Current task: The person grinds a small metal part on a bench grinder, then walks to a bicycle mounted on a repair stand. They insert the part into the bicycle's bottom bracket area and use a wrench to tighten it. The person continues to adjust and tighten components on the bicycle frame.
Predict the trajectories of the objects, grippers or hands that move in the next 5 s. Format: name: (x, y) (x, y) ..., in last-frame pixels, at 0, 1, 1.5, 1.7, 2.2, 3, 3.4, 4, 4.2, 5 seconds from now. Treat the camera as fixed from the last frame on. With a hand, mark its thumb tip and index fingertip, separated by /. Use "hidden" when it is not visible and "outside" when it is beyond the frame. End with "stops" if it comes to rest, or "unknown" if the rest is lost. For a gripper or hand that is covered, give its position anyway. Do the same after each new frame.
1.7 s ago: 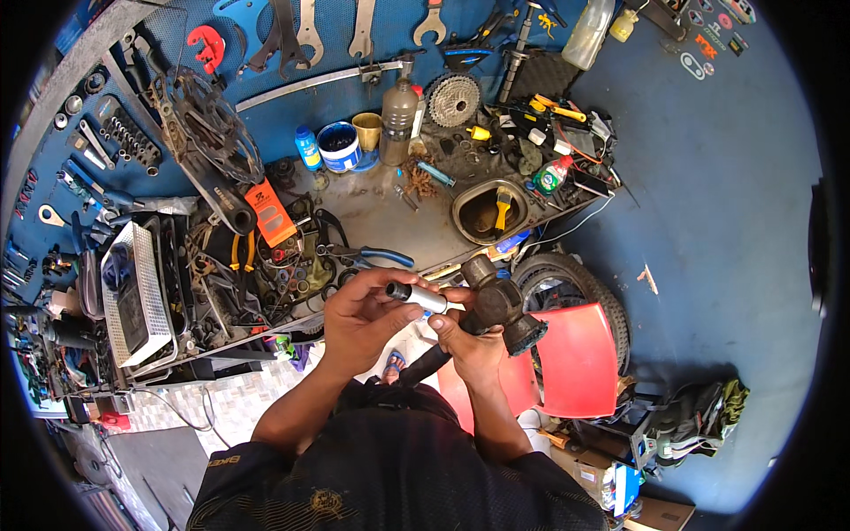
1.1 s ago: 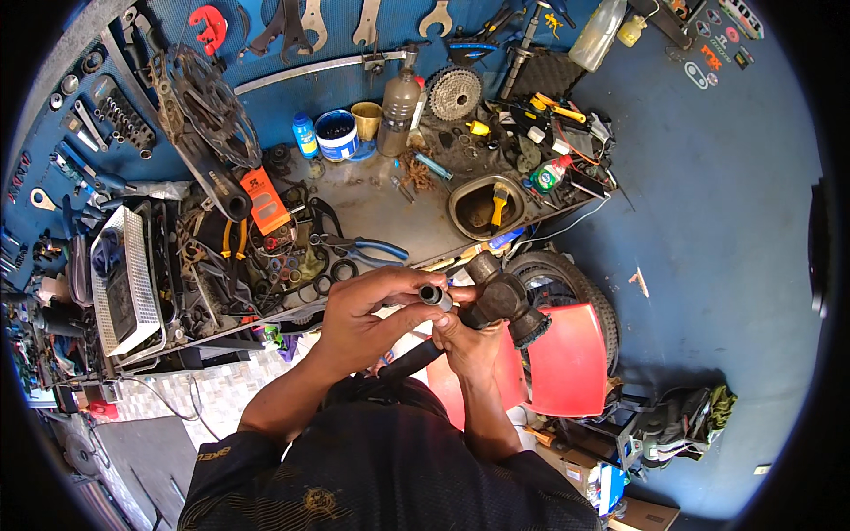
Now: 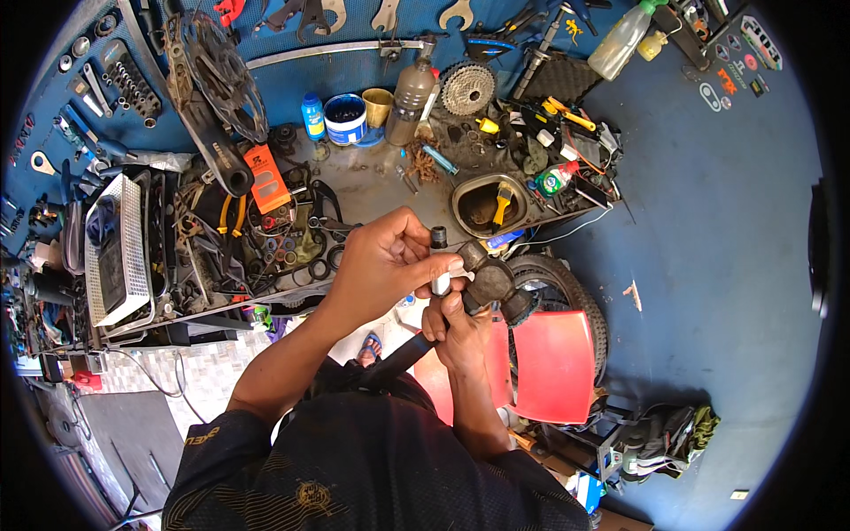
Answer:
mallet with black handle and blue face: (461, 312) (459, 310) (465, 309) (449, 305) (351, 297) (420, 220) (410, 223) (401, 220) stops
black cylindrical pivot axle: (438, 242) (436, 239) (457, 258) (418, 265) (301, 272) (240, 264) (262, 254) (269, 245) (274, 238) (273, 266)
silver socket: (441, 281) (447, 272) (246, 260) (239, 254) (245, 249) stops
left hand: (450, 261)/(423, 253) (446, 254)/(422, 244) (255, 253)/(246, 241) (238, 247)/(229, 236) (274, 279)/(284, 256) (219, 260)/(236, 250) (241, 252)/(261, 239) (247, 244)/(266, 230) (250, 239)/(270, 226) (267, 265)/(268, 254)
right hand: (455, 295)/(449, 281) (450, 285)/(455, 275) (471, 274)/(473, 264) (435, 273)/(439, 266) (317, 283)/(331, 268) (405, 214)/(413, 193) (395, 215)/(400, 192) (372, 194)/(372, 180) (321, 218)/(308, 191) (347, 147)/(358, 110)

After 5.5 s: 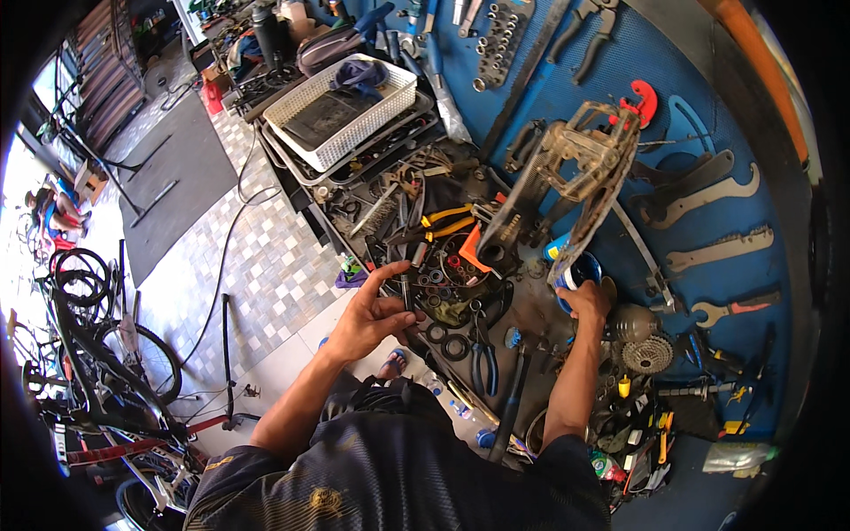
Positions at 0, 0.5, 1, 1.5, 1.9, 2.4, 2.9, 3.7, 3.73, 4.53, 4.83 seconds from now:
black cylindrical pivot axle: (408, 292) (366, 293) (264, 328) (197, 353) (163, 364) (150, 366) (154, 373) (170, 374) (171, 372) (191, 393) (197, 407)
left hand: (412, 318)/(406, 268) (374, 331)/(364, 261) (272, 360)/(257, 295) (211, 382)/(189, 326) (178, 392)/(154, 337) (166, 399)/(143, 342) (167, 402)/(145, 345) (185, 398)/(158, 351) (186, 395)/(157, 348) (203, 400)/(184, 384) (205, 401)/(201, 408)
right hand: (559, 291)/(576, 301) (552, 294)/(571, 267) (305, 346)/(255, 338) (217, 359)/(194, 362) (192, 364)/(156, 365) (182, 379)/(144, 382) (184, 364)/(146, 361) (185, 392)/(172, 365) (188, 399)/(174, 365) (210, 395)/(184, 386) (207, 408)/(188, 400)

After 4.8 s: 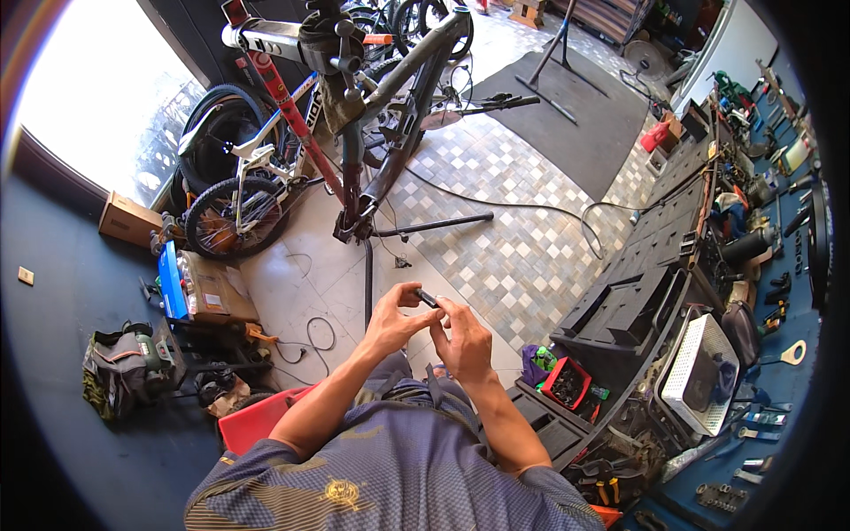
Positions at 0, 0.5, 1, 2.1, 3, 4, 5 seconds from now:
black cylindrical pivot axle: (428, 299) (400, 254) (405, 233) (398, 231) (393, 228) (382, 227) (376, 232)
left hand: (440, 314)/(416, 285) (372, 257)/(362, 241) (340, 213)/(342, 210) (360, 211)/(361, 212) (358, 209)/(360, 216) (349, 209)/(344, 219) (346, 210)/(344, 221)
right hand: (435, 319)/(441, 298) (412, 259)/(418, 255) (409, 236)/(415, 236) (401, 234)/(409, 233) (395, 230)/(403, 231) (383, 227)/(391, 232) (377, 236)/(388, 234)

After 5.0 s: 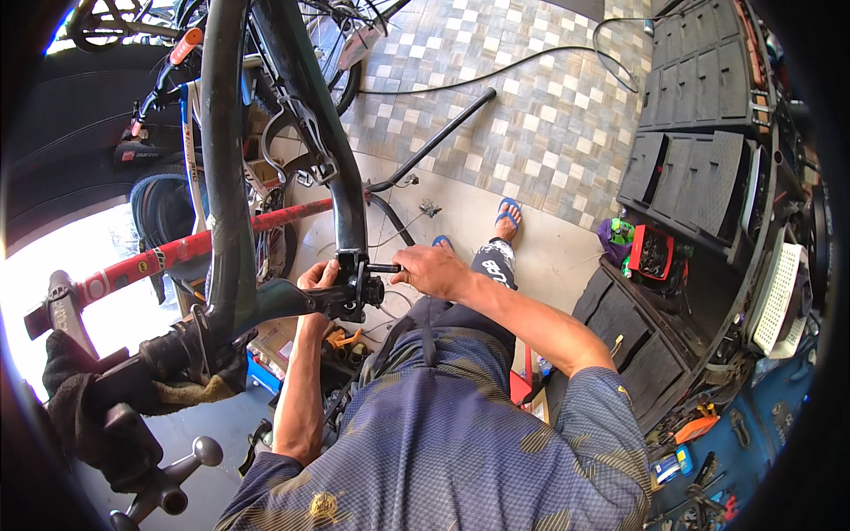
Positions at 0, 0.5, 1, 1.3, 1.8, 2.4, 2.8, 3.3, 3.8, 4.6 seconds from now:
left hand: (335, 260)/(342, 265) (335, 265)/(340, 264) (351, 308)/(351, 273) (349, 314)/(357, 264) (348, 313)/(356, 261) (368, 310)/(357, 266) (371, 302)/(358, 265) (367, 298)/(354, 264) (373, 292)/(355, 263) (372, 291)/(358, 269)
right hand: (390, 283)/(401, 264) (393, 259)/(400, 285) (392, 274)/(410, 275) (392, 273)/(409, 272) (389, 277)/(406, 272) (418, 240)/(417, 228) (408, 208)/(400, 193) (424, 206)/(408, 194) (381, 268)/(404, 274) (388, 267)/(404, 274)

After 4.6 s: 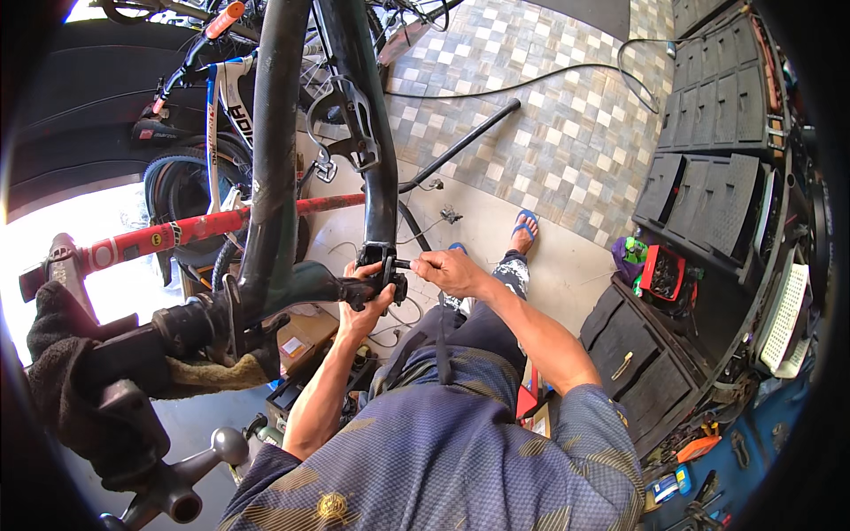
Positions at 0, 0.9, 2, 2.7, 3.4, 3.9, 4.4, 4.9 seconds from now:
black cylindrical pivot axle: (406, 264) (415, 265) (504, 279) (481, 278) (456, 299) (454, 295) (447, 277) (434, 261)
left hand: (393, 289)/(380, 265) (395, 288)/(381, 267) (382, 292)/(365, 270) (373, 310)/(341, 273) (371, 281)/(360, 252) (364, 275)/(355, 250) (349, 249)/(361, 249) (356, 249)/(362, 238)
right hand: (413, 265)/(428, 275) (416, 269)/(430, 270) (514, 281)/(516, 284) (487, 290)/(484, 286) (457, 319)/(458, 311) (456, 317)/(457, 307) (448, 303)/(445, 291) (429, 285)/(422, 270)

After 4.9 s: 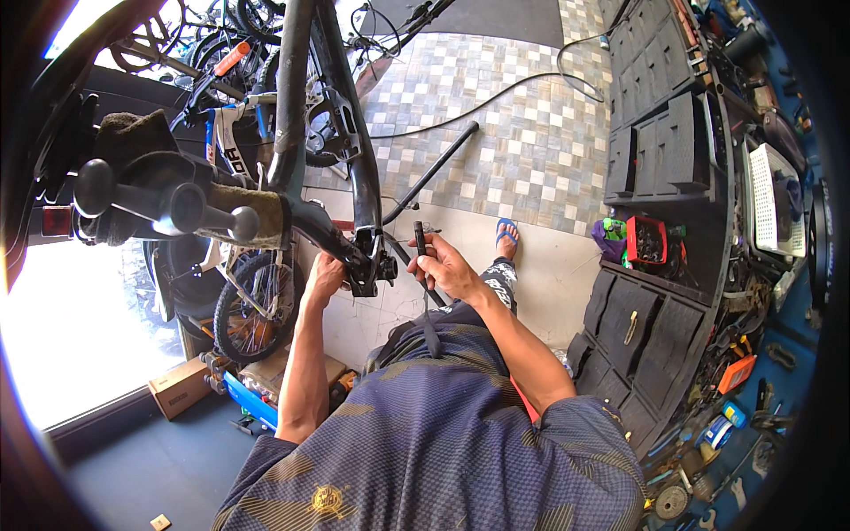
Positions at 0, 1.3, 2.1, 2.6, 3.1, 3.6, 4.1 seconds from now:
black cylindrical pivot axle: (421, 244) (400, 256) (402, 268) (423, 233) (455, 261) (635, 360) (668, 389)
left hand: (350, 247)/(354, 242) (350, 255)/(350, 244) (343, 252)/(347, 247) (344, 251)/(347, 245) (341, 254)/(345, 251) (362, 292)/(359, 287) (654, 391)/(648, 381)
right hand: (420, 260)/(411, 249) (392, 256)/(381, 249) (401, 262)/(381, 245) (404, 246)/(390, 248) (446, 266)/(450, 258) (626, 357)/(638, 356) (675, 396)/(676, 379)

